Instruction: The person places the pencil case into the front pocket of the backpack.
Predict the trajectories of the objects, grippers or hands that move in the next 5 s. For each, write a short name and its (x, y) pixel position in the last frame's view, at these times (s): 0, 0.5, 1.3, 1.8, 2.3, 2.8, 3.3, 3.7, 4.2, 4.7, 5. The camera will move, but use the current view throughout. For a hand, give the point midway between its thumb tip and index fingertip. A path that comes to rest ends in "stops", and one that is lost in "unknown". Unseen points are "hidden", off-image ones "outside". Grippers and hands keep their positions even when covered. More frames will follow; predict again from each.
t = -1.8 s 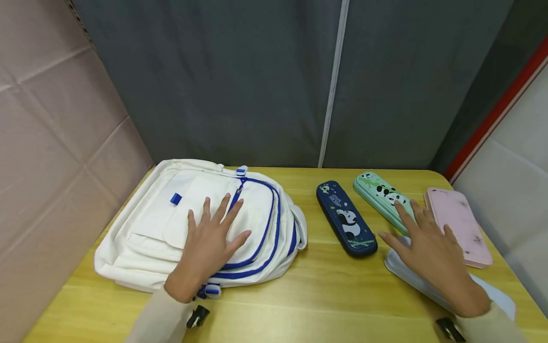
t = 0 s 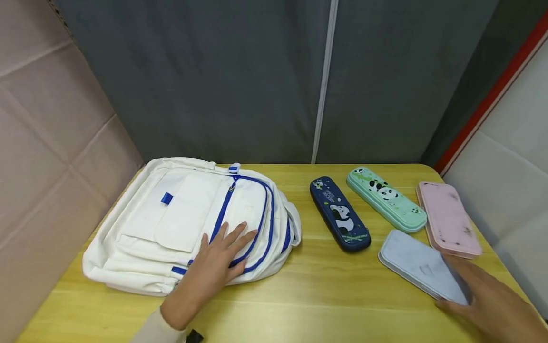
light blue pencil case: (424, 267) (424, 267) (403, 249) (352, 234) (316, 230) (292, 227) (265, 227) (244, 228) (240, 230) stops
left hand: (251, 248) (239, 243) (234, 238) (225, 237) (216, 234) (212, 233) (208, 232) (210, 232) (211, 232) (209, 230) (210, 228)
right hand: (442, 283) (446, 289) (421, 266) (370, 247) (336, 240) (311, 235) (282, 234) (259, 236) (259, 236) (276, 234) (268, 234)

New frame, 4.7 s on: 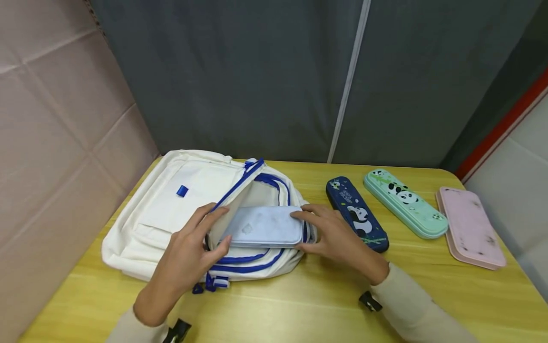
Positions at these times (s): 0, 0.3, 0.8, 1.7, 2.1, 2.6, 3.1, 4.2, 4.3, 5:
light blue pencil case: (262, 226) (257, 225) (252, 224) (241, 230) stops
right hand: (293, 232) (284, 232) (269, 231) (244, 232) (250, 230) (307, 227) (358, 226) (365, 229) (365, 229) (373, 230)

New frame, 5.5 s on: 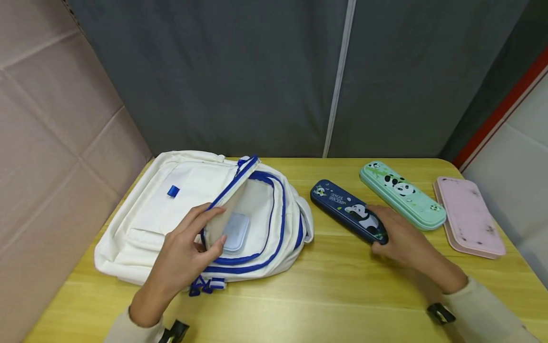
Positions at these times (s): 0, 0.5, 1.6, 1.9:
navy panda pencil case: (349, 212) (349, 211) (344, 202) (339, 194)
right hand: (369, 226) (364, 224) (360, 216) (355, 208)

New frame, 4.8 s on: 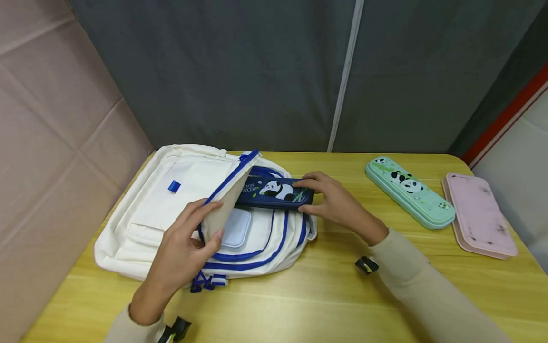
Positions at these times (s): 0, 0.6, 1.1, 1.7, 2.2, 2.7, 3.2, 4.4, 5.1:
navy panda pencil case: (273, 192) (269, 192) (266, 191) (263, 192) (261, 192) (262, 192) (261, 192) (254, 193) (251, 194)

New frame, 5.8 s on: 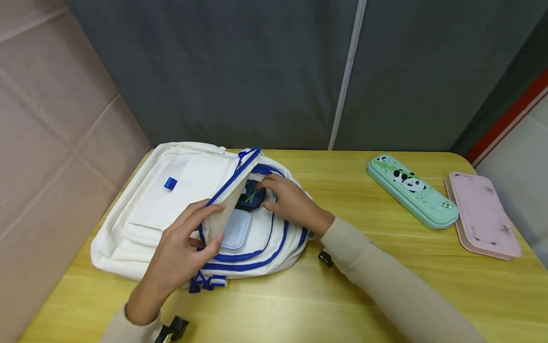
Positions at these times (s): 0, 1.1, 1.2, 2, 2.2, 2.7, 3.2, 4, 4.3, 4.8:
mint green panda pencil case: (413, 191) (413, 191) (413, 191) (413, 191) (413, 191) (410, 190) (403, 189) (372, 194) (358, 195) (351, 197)
right hand: (258, 197) (328, 192) (337, 191) (406, 195) (414, 198) (421, 203) (416, 205) (387, 211) (374, 211) (367, 212)

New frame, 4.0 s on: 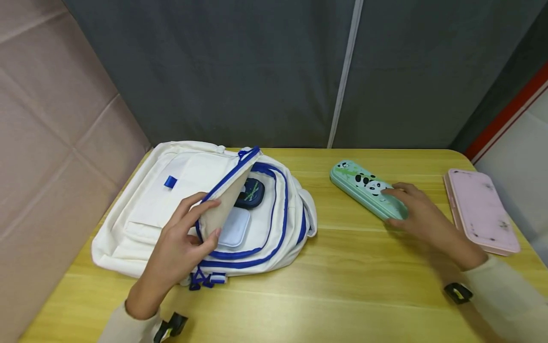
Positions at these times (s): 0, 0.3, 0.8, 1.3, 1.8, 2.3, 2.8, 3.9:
mint green panda pencil case: (370, 191) (356, 192) (349, 194) (349, 194) (348, 193) (344, 186) (333, 182) (287, 187)
right hand: (386, 208) (373, 208) (366, 209) (367, 210) (366, 208) (364, 202) (353, 198) (310, 202)

